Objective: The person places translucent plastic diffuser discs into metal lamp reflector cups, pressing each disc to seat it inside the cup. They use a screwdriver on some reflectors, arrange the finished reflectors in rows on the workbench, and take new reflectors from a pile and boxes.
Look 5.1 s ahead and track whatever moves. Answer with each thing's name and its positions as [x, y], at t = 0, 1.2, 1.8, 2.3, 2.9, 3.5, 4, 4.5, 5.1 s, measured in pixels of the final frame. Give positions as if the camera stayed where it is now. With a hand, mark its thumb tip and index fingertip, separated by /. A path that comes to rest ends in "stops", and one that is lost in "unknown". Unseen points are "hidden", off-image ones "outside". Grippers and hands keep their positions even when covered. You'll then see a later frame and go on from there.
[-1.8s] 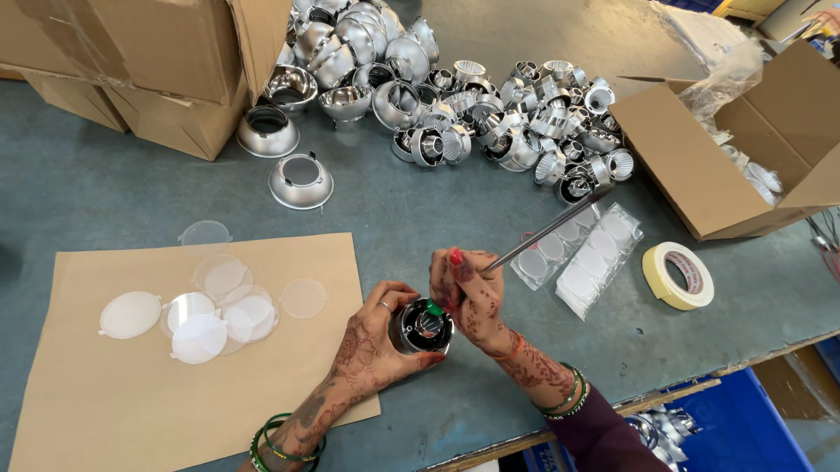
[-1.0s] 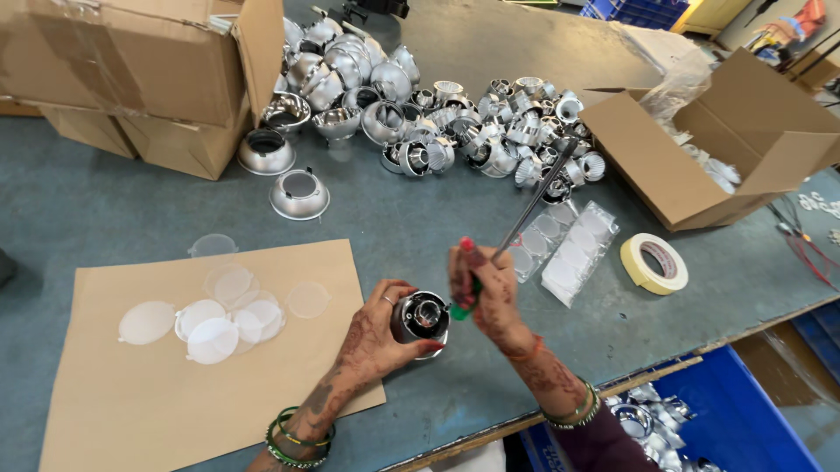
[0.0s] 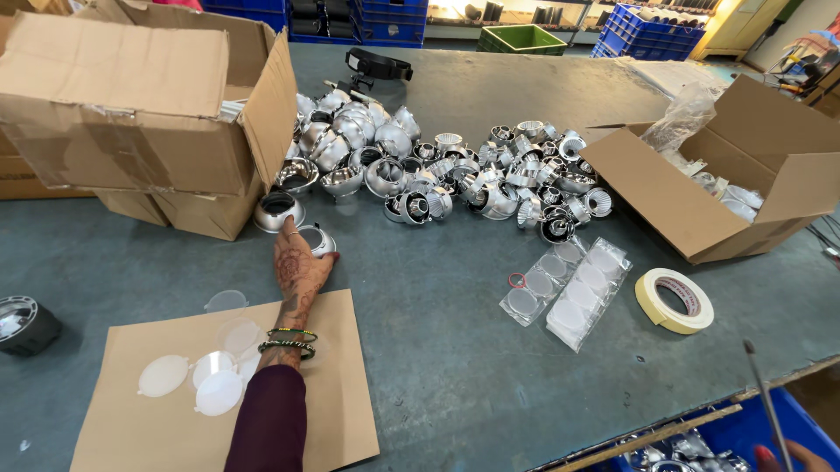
green-handled screwdriver: [774, 426] hidden [449, 337] stops
silver reflector cup with diffuser: [314, 243] [406, 401] [408, 401] [406, 401] [411, 404] [403, 416] [404, 411] [405, 406] [413, 407]
ribbed chrome reflector insert: [415, 207] [415, 207] [398, 225] [417, 303] [426, 344] [409, 385] [407, 413] [410, 399] [420, 395]
left hand: [340, 249]/[287, 208] [418, 433]/[403, 361] [420, 434]/[406, 367] [420, 435]/[397, 357] [431, 439]/[387, 334] [409, 430]/[388, 354] [408, 458]/[399, 378] [406, 441]/[402, 365] [431, 435]/[399, 368]
right hand: [761, 448]/[773, 421] [356, 336]/[350, 318] [398, 245]/[383, 212] [424, 333]/[423, 252] [435, 380]/[432, 285] [438, 409]/[423, 317] [430, 405]/[395, 332] [427, 388]/[405, 315] [444, 345]/[447, 322]

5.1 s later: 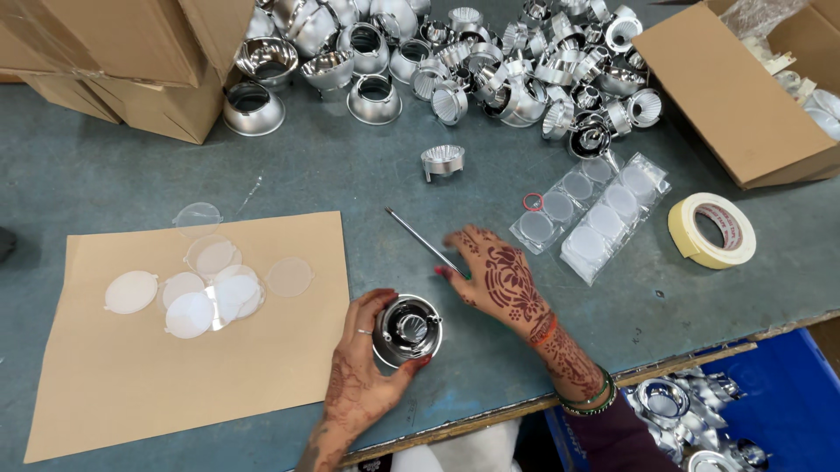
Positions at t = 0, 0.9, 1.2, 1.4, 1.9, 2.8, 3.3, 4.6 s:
green-handled screwdriver: [449, 265] [596, 258] [530, 253] [483, 254] [582, 289] [622, 324] [692, 336] [509, 287]
silver reflector cup with diffuser: [406, 333] [436, 320] [439, 317] [439, 317] [439, 317] [549, 337] hidden hidden
ribbed chrome reflector insert: [411, 326] [430, 322] [432, 320] [430, 320] [431, 317] [577, 336] hidden hidden
left hand: [424, 359]/[392, 293] [467, 342]/[427, 288] [469, 342]/[429, 285] [470, 343]/[427, 290] [469, 342]/[429, 290] [441, 354]/[373, 270] [420, 236]/[405, 191] [294, 268]/[288, 239]
right hand: [444, 268]/[448, 244] [575, 220]/[545, 264] [511, 228]/[499, 257] [463, 226]/[457, 264] [536, 255]/[518, 293] [612, 330]/[607, 318] [673, 344]/[694, 330] [508, 294]/[509, 271]

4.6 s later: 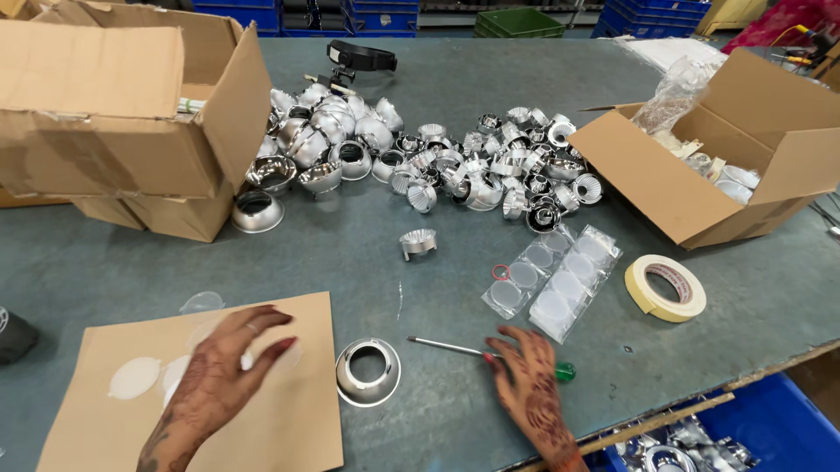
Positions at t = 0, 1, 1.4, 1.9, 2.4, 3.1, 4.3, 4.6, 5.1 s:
ribbed chrome reflector insert: [419, 244] [419, 244] [419, 244] [419, 244] [419, 244] [419, 244] [420, 250] [419, 284] [404, 299]
translucent diffuser disc: [278, 354] [274, 348] [356, 344] [387, 346] [378, 372] [379, 373] [378, 366] stops
left hand: [288, 348]/[283, 322] [308, 347]/[289, 329] [351, 346]/[354, 332] [384, 404]/[364, 325] [376, 414]/[371, 312] [380, 411]/[374, 314] [381, 407]/[379, 319] [400, 401]/[385, 329] [396, 404]/[368, 296]
right hand: [491, 363]/[489, 339] outside [380, 338]/[368, 319] [403, 334]/[393, 323] [384, 365]/[378, 357] [384, 366]/[380, 350] [444, 258]/[428, 234] [443, 285]/[437, 264] [411, 326]/[413, 259]

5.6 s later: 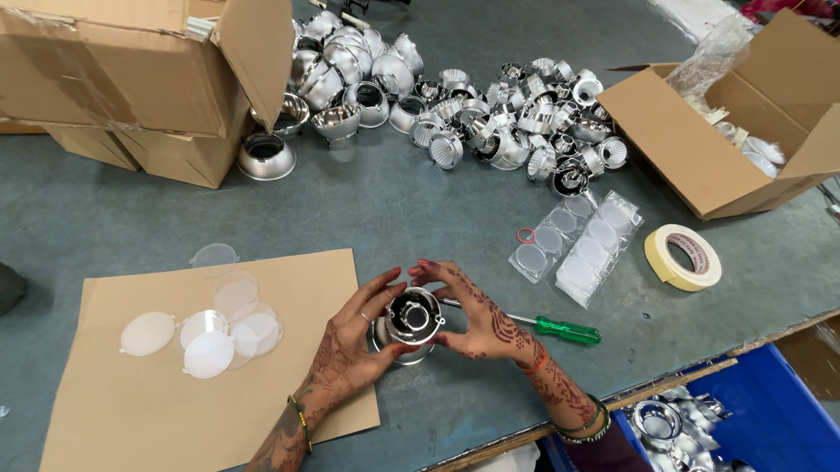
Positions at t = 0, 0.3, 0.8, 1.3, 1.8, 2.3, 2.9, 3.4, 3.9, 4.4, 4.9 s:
green-handled screwdriver: [522, 319] [522, 319] [522, 319] [522, 319] [619, 311] [531, 277] [486, 242] [518, 272] [489, 311] [569, 354] [696, 350]
ribbed chrome reflector insert: [413, 316] [416, 324] [412, 323] [411, 324] [422, 325] [425, 323] [425, 322] [426, 323] [430, 321] [541, 362] hidden
silver reflector cup: [400, 338] [397, 338] [400, 339] [402, 336] [417, 334] [424, 332] [424, 330] [427, 331] [427, 329] [519, 365] hidden
left hand: [412, 353]/[405, 283] [415, 364]/[406, 298] [412, 371]/[402, 301] [410, 362]/[403, 302] [430, 356]/[418, 298] [437, 350]/[417, 299] [437, 351]/[414, 299] [440, 351]/[419, 301] [440, 355]/[423, 300] [431, 369]/[417, 291] [427, 352]/[416, 301]
right hand: [429, 341]/[423, 258] [439, 350]/[434, 264] [436, 351]/[423, 272] [501, 334]/[502, 303] [631, 286]/[625, 291] [507, 245]/[483, 277] [461, 224]/[446, 251] [486, 242]/[467, 274] [470, 270]/[473, 283] [549, 361]/[557, 349] [678, 352]/[698, 337]

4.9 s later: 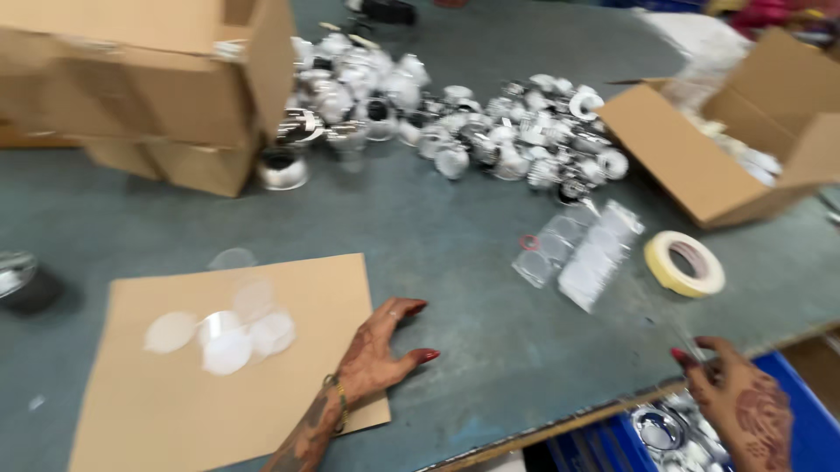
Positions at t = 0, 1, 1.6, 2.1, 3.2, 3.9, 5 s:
green-handled screwdriver: [696, 354] [472, 257] [473, 241] stops
wide silver reflector cup: hidden hidden hidden [357, 182] [423, 357] stops
silver reflector cup: hidden hidden hidden hidden [384, 267] [420, 257] [437, 264]
left hand: [433, 356]/[421, 306] [359, 139]/[339, 103] [358, 108]/[329, 69] [355, 172]/[352, 125] [361, 245]/[366, 246] [363, 257]/[368, 243] [382, 282]/[374, 252]
right hand: [680, 358]/[699, 343] [404, 308]/[403, 267] [387, 287]/[380, 257] [400, 294]/[397, 259] [415, 288]/[417, 244] [421, 299]/[430, 260] [470, 381]/[433, 354]

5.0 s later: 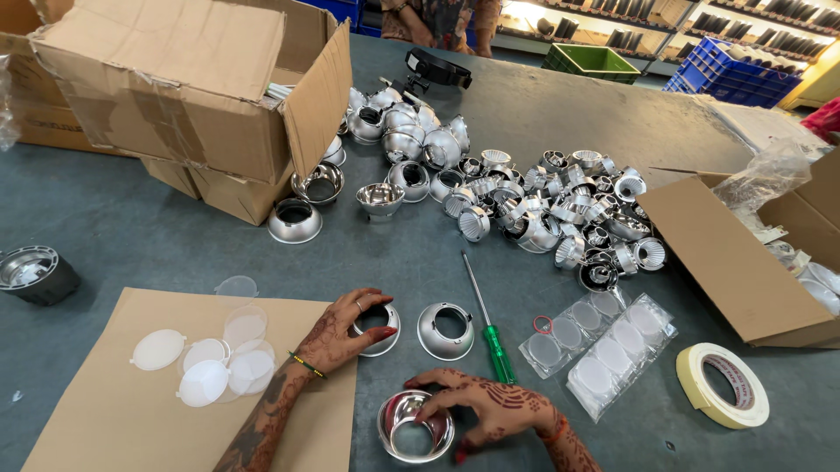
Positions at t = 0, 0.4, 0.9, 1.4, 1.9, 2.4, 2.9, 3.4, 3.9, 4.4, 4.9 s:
green-handled screwdriver: [487, 321] [487, 321] [487, 321] [487, 321] [487, 321] [487, 321] [487, 321] [498, 308] [513, 322] stops
wide silver reflector cup: [416, 425] [383, 390] [389, 392] [380, 393] [347, 400] [348, 396] [348, 396] [348, 396] [348, 396] hidden hidden
silver reflector cup: [374, 328] [371, 328] [372, 327] [372, 326] [367, 329] [364, 329] [349, 316] stops
silver reflector cup: [445, 330] [445, 330] [445, 330] [445, 330] [445, 330] [453, 319] [403, 333] stops
shiny chrome reflector cup: [379, 199] [379, 199] [379, 199] [379, 199] [379, 199] [379, 199] [379, 199] [379, 199] [379, 199] [368, 196] [353, 235]
silver reflector cup: [409, 180] [409, 180] [409, 180] [409, 180] [409, 180] [409, 180] [409, 180] [409, 180] [409, 180] [402, 184] [409, 273]
left hand: [390, 333]/[389, 300] [389, 330]/[388, 298] [389, 328]/[388, 298] [387, 321]/[389, 299] [374, 301]/[389, 302] [393, 328]/[394, 284] [377, 303]/[363, 267] [369, 302]/[360, 273] [374, 247]/[366, 225] [414, 216]/[404, 170] [384, 293]/[399, 266]
right hand: [459, 465]/[425, 423] [412, 380]/[402, 418] [410, 388]/[415, 343] [381, 451]/[397, 409] [355, 440]/[344, 400] [459, 340]/[471, 315] [452, 334]/[454, 300] [504, 329]/[496, 309] [425, 350]/[420, 311] [396, 355]/[395, 314] [411, 341]/[412, 324]

